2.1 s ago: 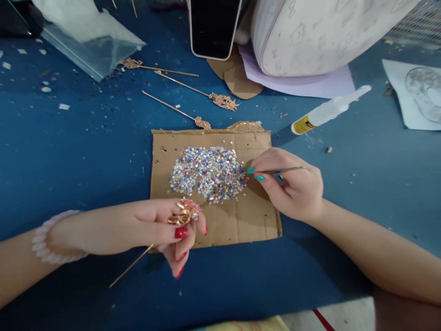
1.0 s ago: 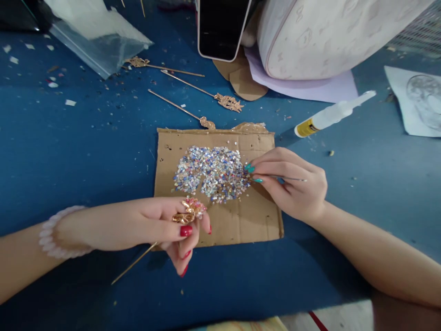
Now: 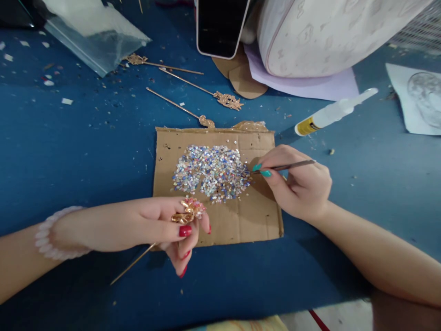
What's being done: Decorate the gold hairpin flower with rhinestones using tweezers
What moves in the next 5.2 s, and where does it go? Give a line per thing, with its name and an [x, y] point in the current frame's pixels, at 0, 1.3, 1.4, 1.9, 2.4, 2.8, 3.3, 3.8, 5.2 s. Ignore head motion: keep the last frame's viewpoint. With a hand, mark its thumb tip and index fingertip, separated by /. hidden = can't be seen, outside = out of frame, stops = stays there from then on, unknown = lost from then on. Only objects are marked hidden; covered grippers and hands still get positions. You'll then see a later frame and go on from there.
gold hairpin with pink flower: [185, 216] [185, 216] [185, 216] [185, 216] [186, 216] [186, 215] [186, 215] [185, 214] [185, 206]
metal tweezers: [283, 167] [275, 174] [275, 173] [273, 167] [272, 170] [273, 168] [273, 163] [274, 164] [261, 221]
left hand: [196, 231]/[196, 240] [203, 235]/[198, 242] [202, 238]/[194, 245] [202, 231]/[202, 240] [196, 232]/[199, 239] [200, 232]/[192, 242] [199, 233]/[201, 239] [196, 228]/[205, 232] [198, 222]/[201, 216]
right hand: [261, 166]/[253, 177] [247, 170]/[238, 175] [249, 169]/[239, 177] [247, 163]/[240, 172] [248, 165]/[238, 174] [249, 164]/[240, 171] [251, 159]/[243, 169] [253, 158]/[245, 168] [232, 217]/[226, 221]

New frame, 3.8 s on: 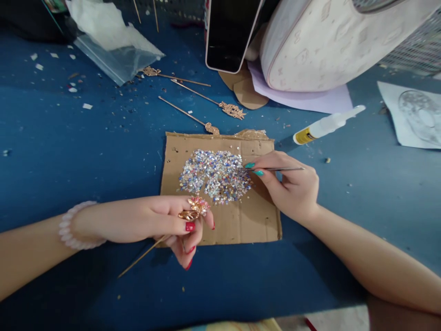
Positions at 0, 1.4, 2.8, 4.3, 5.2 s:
metal tweezers: [274, 169] [261, 221] [247, 184] [249, 208] [243, 212]
left hand: [201, 226]/[208, 231] [201, 221]/[204, 216] [201, 230]/[191, 227] [201, 221]/[192, 222] [203, 221]/[193, 222]
right hand: [255, 163]/[247, 172] [234, 218]/[228, 221] [228, 182]/[221, 190] [223, 209]/[221, 215] [220, 210]/[217, 217]

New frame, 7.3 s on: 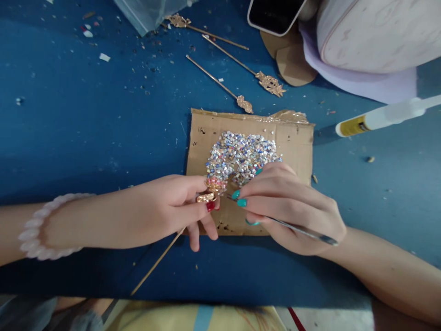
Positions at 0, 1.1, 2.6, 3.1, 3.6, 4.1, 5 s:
metal tweezers: [281, 222] [278, 224] [281, 227] [282, 225] [283, 228] [285, 231] [281, 228]
right hand: [240, 213]/[238, 209] [241, 213]/[236, 215] [244, 215]/[239, 218] [246, 215]/[240, 213] stops

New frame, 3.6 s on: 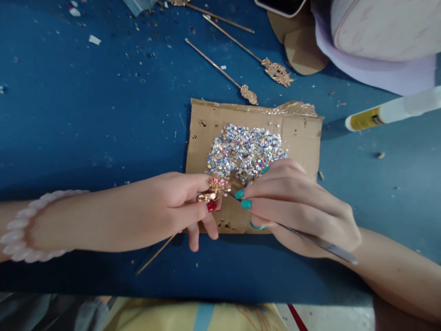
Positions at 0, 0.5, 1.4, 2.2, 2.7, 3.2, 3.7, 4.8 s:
metal tweezers: [289, 229] [291, 231] [287, 229] [289, 231] [293, 235] [291, 232] [296, 232] [298, 224]

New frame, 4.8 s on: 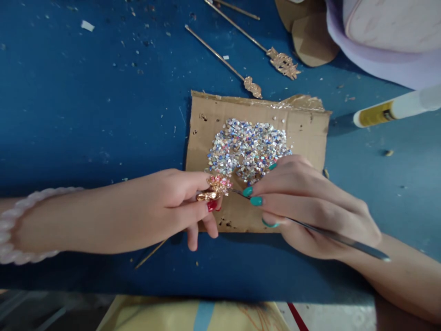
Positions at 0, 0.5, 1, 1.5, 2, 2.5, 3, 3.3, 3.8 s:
gold hairpin with pink flower: [209, 194] [209, 195] [212, 210] [211, 218] [211, 200] stops
metal tweezers: [305, 225] [314, 221] [319, 192] [294, 163] [287, 162] [289, 164] [304, 168] [317, 217] [306, 230]
left hand: [218, 206]/[224, 206] [216, 207]/[205, 215] [213, 228]/[200, 233] [218, 238]/[205, 244] [224, 219]/[212, 220] [225, 219]/[212, 218] [224, 219]/[213, 218] [222, 220]/[215, 218] [221, 215]/[216, 218]
right hand: [254, 207]/[250, 214] [268, 222]/[259, 216] [268, 190]/[260, 191] [265, 157]/[254, 168] [265, 154]/[249, 168] [265, 155]/[252, 169] [266, 160]/[258, 171] [271, 212]/[262, 207] [256, 220]/[252, 212]

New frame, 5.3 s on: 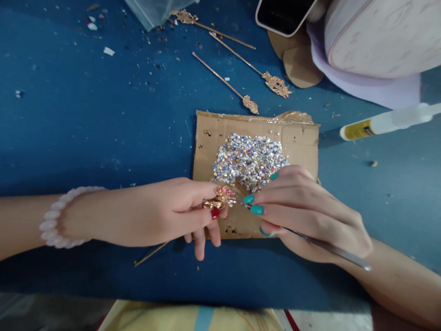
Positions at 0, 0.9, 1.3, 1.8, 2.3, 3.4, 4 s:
gold hairpin with pink flower: [216, 202] [216, 203] [216, 203] [215, 203] [215, 212] [217, 216] [216, 216]
metal tweezers: [300, 235] [302, 237] [301, 236] [298, 237] [319, 216] [258, 181] [260, 178]
left hand: [222, 221]/[217, 225] [220, 219]/[215, 228] [219, 217]/[216, 227] [218, 219]/[218, 225] [216, 225]/[206, 238] [218, 230]/[206, 242] [219, 233]/[204, 240]
right hand: [249, 222]/[249, 222] [254, 219]/[250, 223] [253, 219]/[249, 221] [251, 219]/[247, 219] [283, 210]/[262, 209] [232, 176]/[228, 182] [235, 174]/[228, 184]

